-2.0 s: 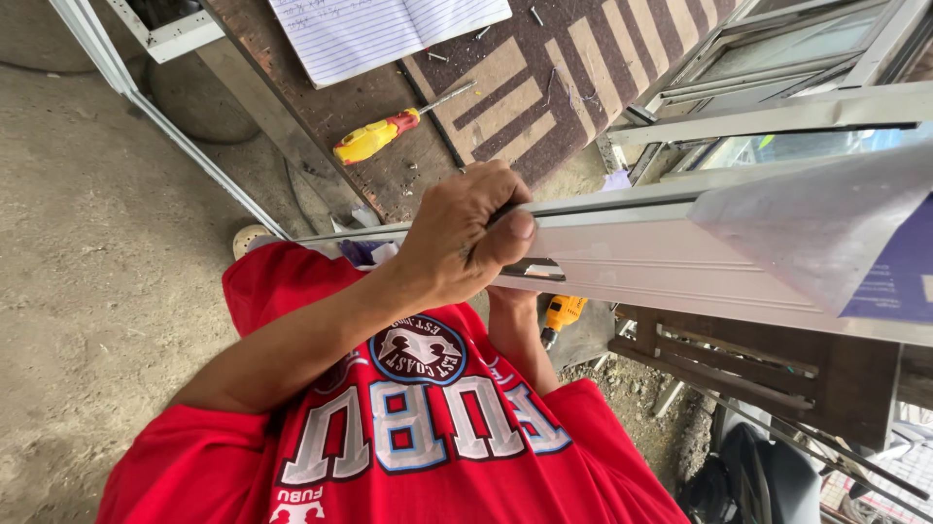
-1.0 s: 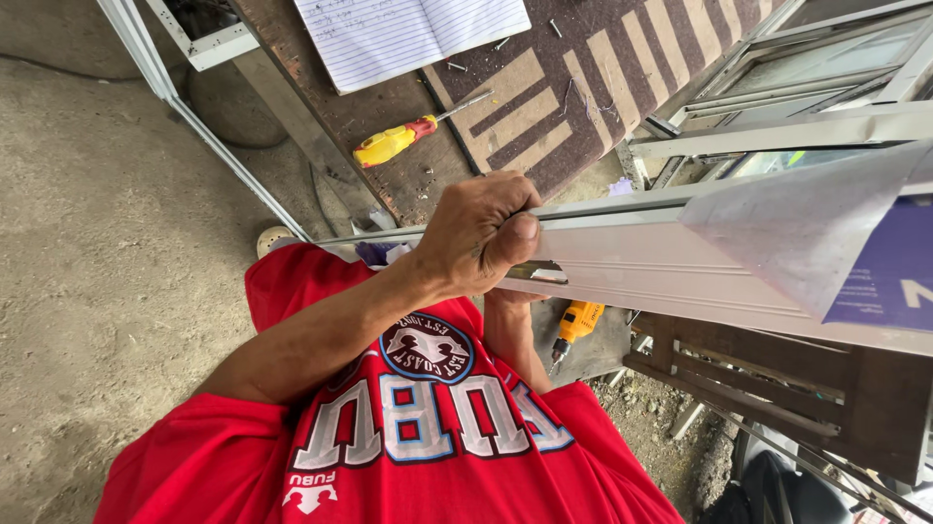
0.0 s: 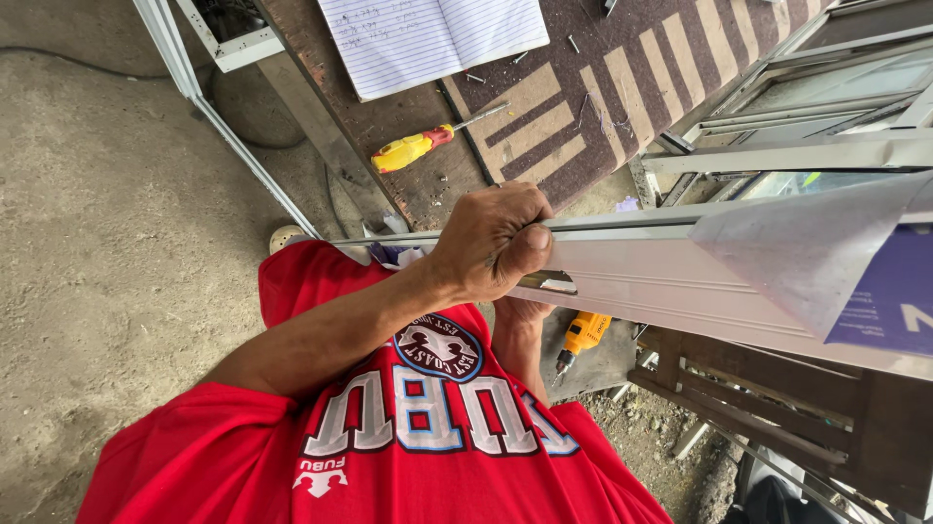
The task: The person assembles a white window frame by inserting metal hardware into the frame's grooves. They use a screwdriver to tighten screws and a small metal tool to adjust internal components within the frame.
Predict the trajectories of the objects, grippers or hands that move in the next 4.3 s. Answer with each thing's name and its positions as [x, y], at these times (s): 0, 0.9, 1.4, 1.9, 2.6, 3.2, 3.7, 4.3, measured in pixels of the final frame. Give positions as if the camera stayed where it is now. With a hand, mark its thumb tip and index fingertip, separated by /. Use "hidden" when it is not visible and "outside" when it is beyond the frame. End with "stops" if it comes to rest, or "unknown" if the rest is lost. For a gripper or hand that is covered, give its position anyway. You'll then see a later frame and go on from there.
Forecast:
white aluminum window frame: [649, 269] [666, 278] [664, 282] [671, 270] [663, 250] [673, 255] [695, 250] [689, 259]
left hand: [543, 243]/[531, 240] [529, 220]/[536, 232] [520, 223]/[525, 247] stops
right hand: [559, 269]/[536, 219] [513, 292]/[526, 246] [516, 278]/[528, 233] [512, 278]/[520, 240] [511, 267]/[514, 240] [553, 235]/[531, 204] [552, 221]/[530, 201] [552, 216]/[534, 205]

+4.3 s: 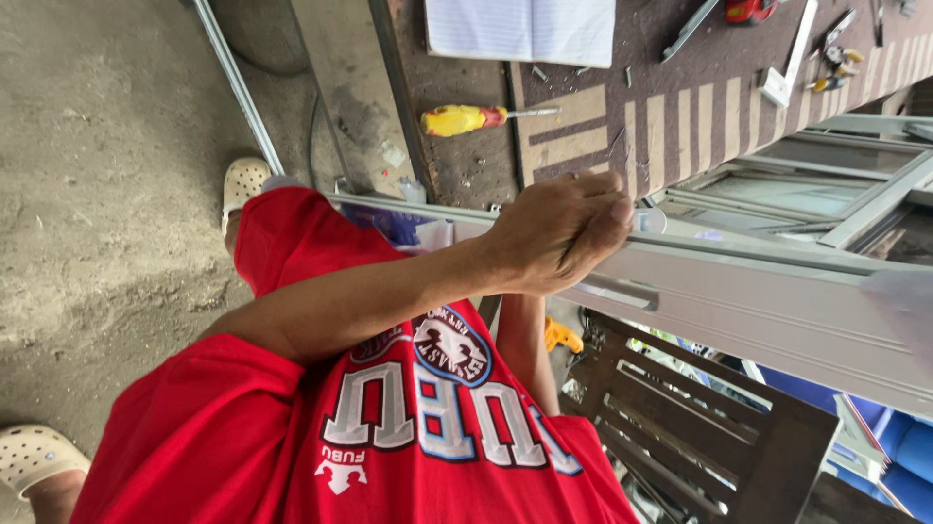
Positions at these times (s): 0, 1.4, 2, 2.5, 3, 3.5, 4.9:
white aluminum window frame: [722, 298] outside hidden hidden hidden [511, 213] [637, 260]
white slotted window lock: hidden [583, 124] [623, 109] [623, 109] [623, 109] [623, 109] [497, 303]
thin dark metal file: hidden hidden outside outside [921, 4] [877, 28] [552, 356]
left hand: [629, 215]/[599, 241] [416, 173]/[399, 185] unknown
right hand: [573, 226]/[557, 210] [568, 176]/[606, 157] [783, 77]/[785, 68] outside outside [706, 89]/[707, 70] [463, 304]/[475, 292]

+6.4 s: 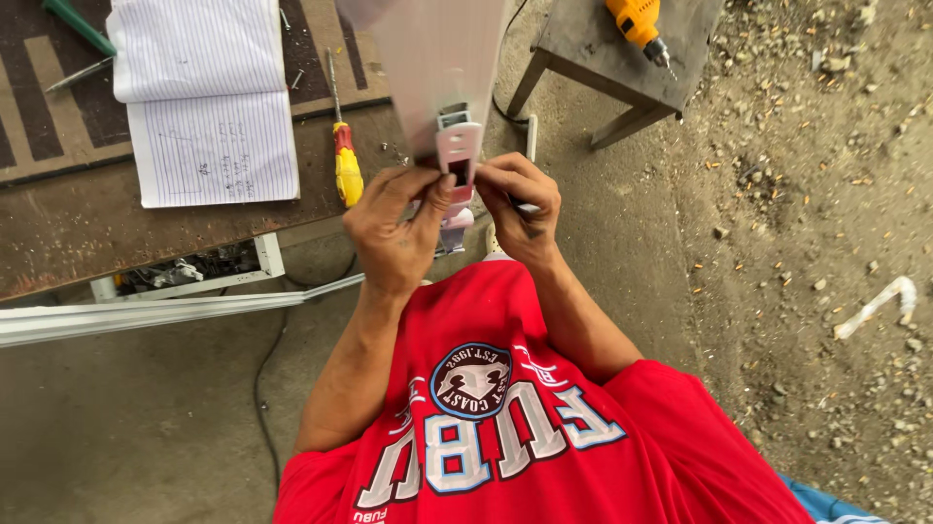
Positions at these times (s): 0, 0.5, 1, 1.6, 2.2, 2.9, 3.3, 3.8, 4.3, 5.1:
white aluminum window frame: [445, 73] [424, 82] [418, 69] [348, 79] [336, 110] [458, 45] [451, 42] [447, 47] [440, 51] [442, 55]
white slotted window lock: [459, 160] [462, 167] [455, 162] [432, 155] [424, 165] [428, 131] [319, 153] [288, 167] [245, 196] [283, 160]
thin dark metal file: [522, 207] [532, 203] [520, 202] [512, 197] [512, 206] [504, 201] [525, 198] [537, 195] [537, 186] [538, 168]
left hand: [450, 179]/[436, 167] [462, 182]/[446, 176] [453, 176]/[436, 170] [441, 175]/[423, 165] [440, 175]/[421, 166] [436, 171]/[421, 155] [421, 187]/[401, 163] [424, 187]/[406, 162] [428, 188]/[406, 163] [408, 169]/[371, 140]
right hand: [479, 182]/[473, 171] [493, 215]/[482, 191] [466, 204]/[474, 181] [465, 185]/[473, 171] [464, 179]/[473, 156] [459, 176]/[464, 168] [478, 172]/[484, 169] [493, 169]/[502, 162] [471, 163]/[490, 115] [470, 162]/[500, 150]

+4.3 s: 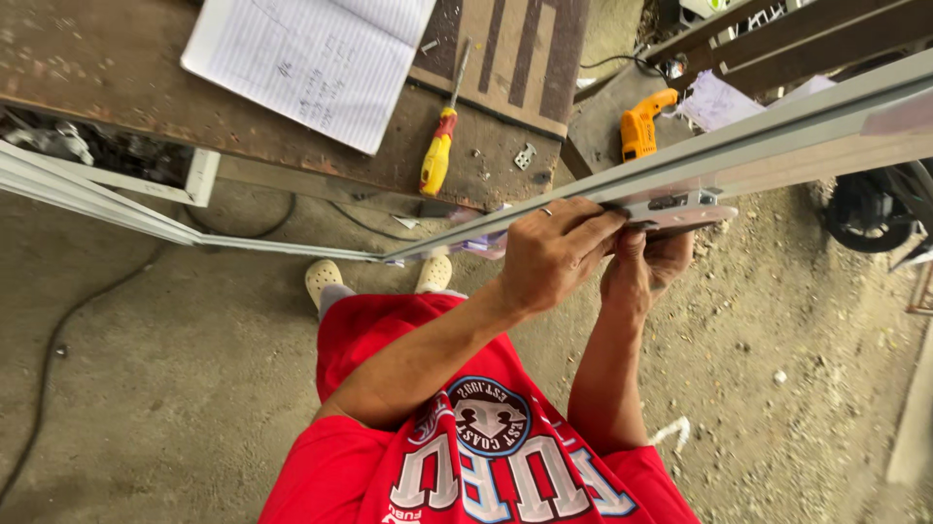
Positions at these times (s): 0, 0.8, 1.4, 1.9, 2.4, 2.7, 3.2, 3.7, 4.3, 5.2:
white aluminum window frame: [729, 157] [737, 163] [696, 183] [739, 171] [736, 157] [723, 160] [807, 175] [829, 191] [822, 188] [840, 180]
white slotted window lock: [674, 214] [726, 199] [744, 219] [787, 217] [706, 51] hidden hidden hidden hidden hidden
thin dark metal file: [663, 275] [698, 268] [695, 264] [750, 240] [699, 270] [666, 289] [609, 312] [610, 292] [617, 279] [614, 280]
left hand: [612, 240]/[620, 215] [621, 221]/[622, 185] [648, 203]/[679, 149] [662, 202]/[697, 144] [675, 206]/[706, 146] [667, 201]/[696, 148] [784, 196]/[830, 125] [872, 158]/[886, 128] [874, 148]/[874, 113] [891, 147]/[885, 100]
right hand: [638, 235]/[664, 205] [639, 234]/[662, 236] [636, 230]/[655, 228] [716, 206]/[708, 207] [654, 94]/[653, 86] [679, 257]/[699, 224] [630, 284]/[632, 241] [616, 268]/[625, 234] [628, 255]/[635, 218] [623, 246]/[632, 210]

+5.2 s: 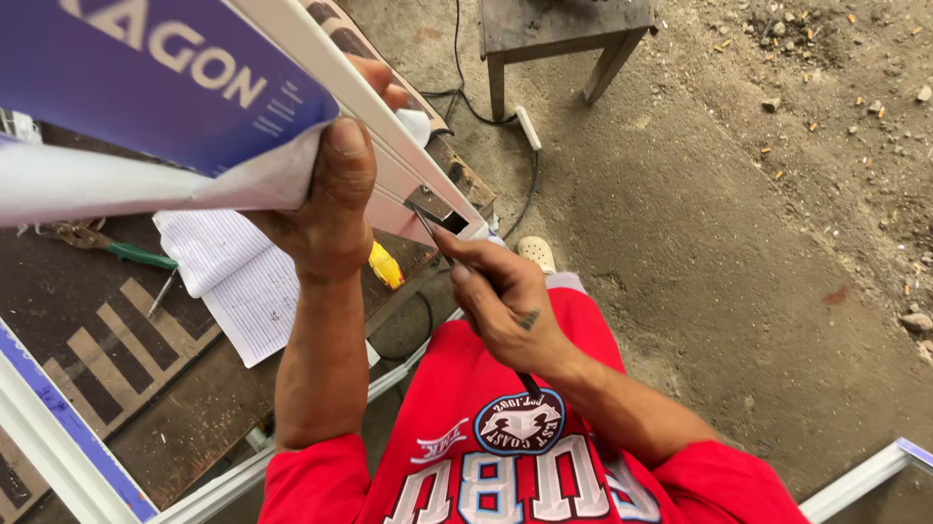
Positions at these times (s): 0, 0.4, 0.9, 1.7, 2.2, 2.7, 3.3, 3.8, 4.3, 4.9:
white aluminum window frame: [391, 157] [390, 159] [402, 160] [382, 163] [391, 157] [389, 156] [389, 165] [392, 186] [385, 186] [399, 185]
left hand: [352, 131]/[333, 73] [351, 131]/[327, 68] [350, 131]/[331, 72] [361, 153]/[329, 35] [365, 151]/[329, 49] [357, 142]/[324, 42] [350, 148]/[330, 53] [379, 144]/[384, 136] [371, 166]/[369, 119] [364, 158]/[380, 99]
right hand: [449, 258]/[427, 228] [453, 261]/[429, 230] [465, 269]/[439, 240] [469, 286]/[447, 252] [447, 252]/[431, 235] [447, 252]/[429, 231] [481, 282]/[460, 241] [468, 265]/[452, 228] [459, 272]/[442, 236] [476, 269]/[456, 235]

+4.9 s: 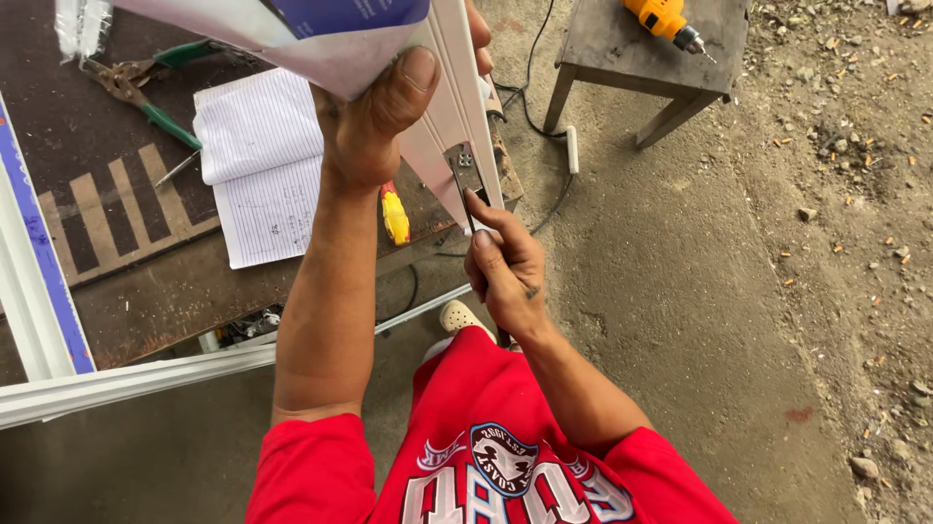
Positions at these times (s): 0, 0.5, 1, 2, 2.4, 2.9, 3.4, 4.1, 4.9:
white aluminum window frame: [445, 109] [443, 102] [418, 118] [431, 102] [436, 97] stops
left hand: [423, 64]/[456, 20] [410, 62]/outside [351, 60]/outside [385, 61]/outside [390, 64]/outside [395, 64]/outside [402, 58]/[438, 5] [411, 62]/[447, 18] [417, 56]/[450, 21]
right hand: [480, 239]/[473, 201] [468, 233]/[460, 192] [464, 233]/[459, 195] [460, 231]/[449, 194] [459, 216]/[449, 177] [458, 211]/[446, 174] [460, 206]/[447, 173] [465, 214]/[453, 185] [470, 211]/[455, 182]

